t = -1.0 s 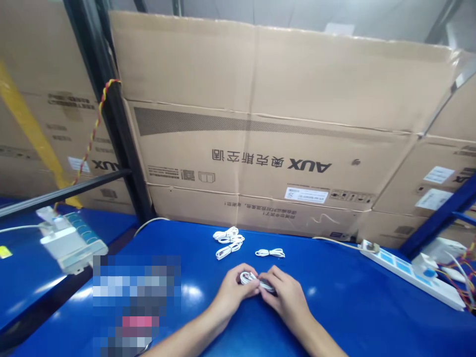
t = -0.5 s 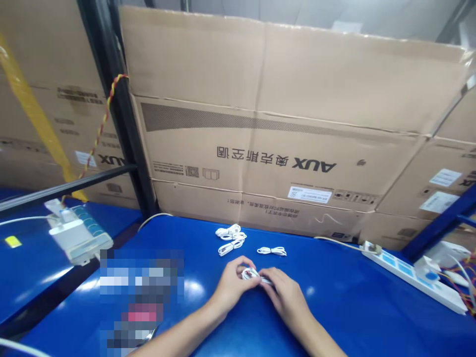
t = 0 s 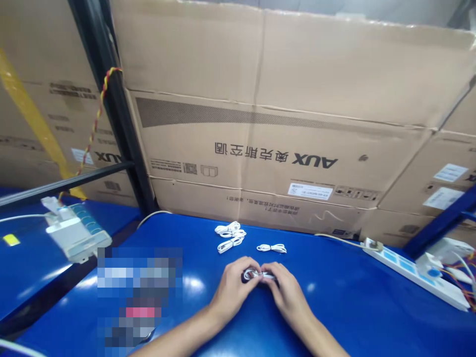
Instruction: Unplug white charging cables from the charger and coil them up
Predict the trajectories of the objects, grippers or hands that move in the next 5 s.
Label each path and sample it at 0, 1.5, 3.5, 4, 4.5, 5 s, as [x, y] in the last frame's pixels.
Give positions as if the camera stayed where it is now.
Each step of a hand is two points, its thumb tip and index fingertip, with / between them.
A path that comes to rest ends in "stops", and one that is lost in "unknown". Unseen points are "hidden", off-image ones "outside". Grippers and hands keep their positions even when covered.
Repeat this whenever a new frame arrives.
white charging cable: [258, 276] hidden [264, 248] [272, 250] stops
white charging cable: [231, 243] [231, 243] hidden [244, 332] [232, 351] outside
black twist tie: hidden hidden hidden [249, 327] [237, 350] [262, 337]
left hand: [261, 276]/[262, 277] [268, 294]/[272, 303] unknown
right hand: [264, 277]/[258, 275] [268, 285]/[265, 299] [264, 252]/[261, 241] [254, 334]/[260, 305] [245, 350]/outside [267, 336]/[262, 350]

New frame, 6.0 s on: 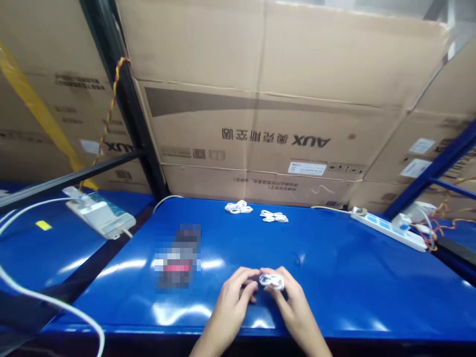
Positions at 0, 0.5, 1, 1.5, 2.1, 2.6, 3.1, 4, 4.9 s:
white charging cable: [271, 282] [268, 274] [264, 272] [261, 274] [257, 277] [260, 284] [262, 285] [255, 304] [256, 311]
left hand: [257, 283]/[265, 277] [272, 300]/[266, 282] [267, 295]/[253, 262] [264, 289]/[256, 267] [263, 294]/[253, 264] [241, 282]/[245, 276] [245, 289]/[241, 282] [243, 297]/[244, 280] [248, 313]/[245, 305]
right hand: [269, 285]/[259, 275] [269, 288]/[269, 267] [272, 285]/[277, 284] [271, 286]/[271, 272] [269, 286]/[265, 283] [271, 289]/[269, 279] [265, 293]/[265, 299] [283, 290]/[277, 294] [279, 288]/[269, 272]

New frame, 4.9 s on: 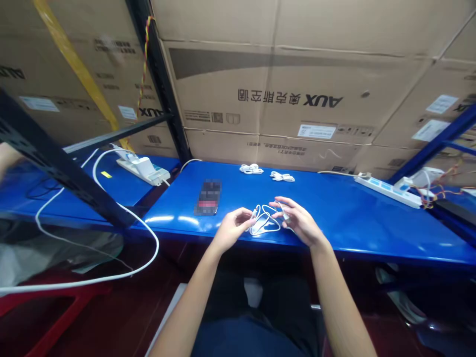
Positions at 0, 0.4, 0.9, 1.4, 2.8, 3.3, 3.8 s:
white charging cable: [263, 221] [266, 221] [267, 221] [266, 221] [263, 227] [263, 211] [265, 216]
left hand: [258, 220]/[255, 220] [259, 221]/[260, 223] [252, 216]/[257, 221] [254, 217]/[258, 224] [248, 209]/[250, 214] [257, 212]/[258, 212] [257, 216]/[263, 215]
right hand: [280, 206]/[274, 201] [272, 207]/[269, 205] [277, 212]/[270, 210] [292, 218]/[271, 219] [280, 232]/[277, 240] [275, 211]/[277, 218] [276, 216]/[272, 215]

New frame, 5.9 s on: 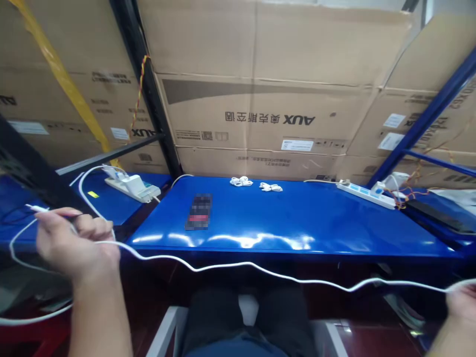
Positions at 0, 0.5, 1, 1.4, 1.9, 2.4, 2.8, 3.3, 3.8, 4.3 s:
white charging cable: [249, 264] [267, 225] [272, 229] [271, 228] [272, 226] [270, 227] [269, 227] [268, 232] [275, 238] [269, 232]

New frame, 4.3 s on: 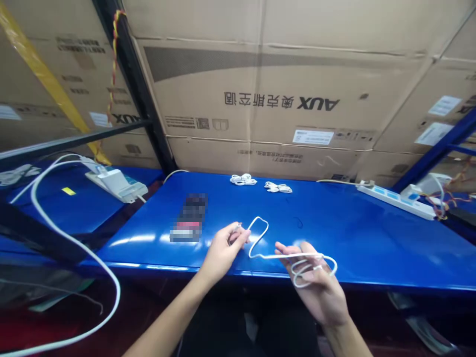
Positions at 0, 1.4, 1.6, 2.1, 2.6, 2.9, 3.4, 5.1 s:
white charging cable: [279, 256] [273, 247] [261, 245] [253, 242] [263, 249] [271, 262] [273, 264] [252, 273]
left hand: [252, 232]/[245, 244] [250, 239]/[246, 249] [239, 239]/[242, 249] [242, 244]/[251, 236] [244, 253]/[244, 222] [261, 263]/[269, 253] [255, 266]/[260, 270] [264, 269]/[267, 277]
right hand: [303, 265]/[307, 271] [282, 225]/[280, 226] [257, 237]/[260, 229] [260, 225]/[250, 235] [260, 236]/[264, 237] [261, 242]/[267, 253] [259, 246]/[266, 254] [255, 251]/[264, 269]

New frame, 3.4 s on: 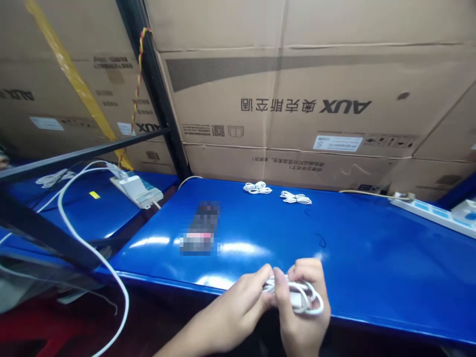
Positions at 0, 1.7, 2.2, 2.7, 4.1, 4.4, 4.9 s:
white charging cable: [296, 296] [270, 302] [276, 282] [280, 264] [274, 266] [274, 264] [273, 260]
left hand: [273, 293]/[279, 298] [284, 298]/[288, 308] unknown
right hand: [279, 271]/[288, 282] [274, 274]/[285, 299] unknown

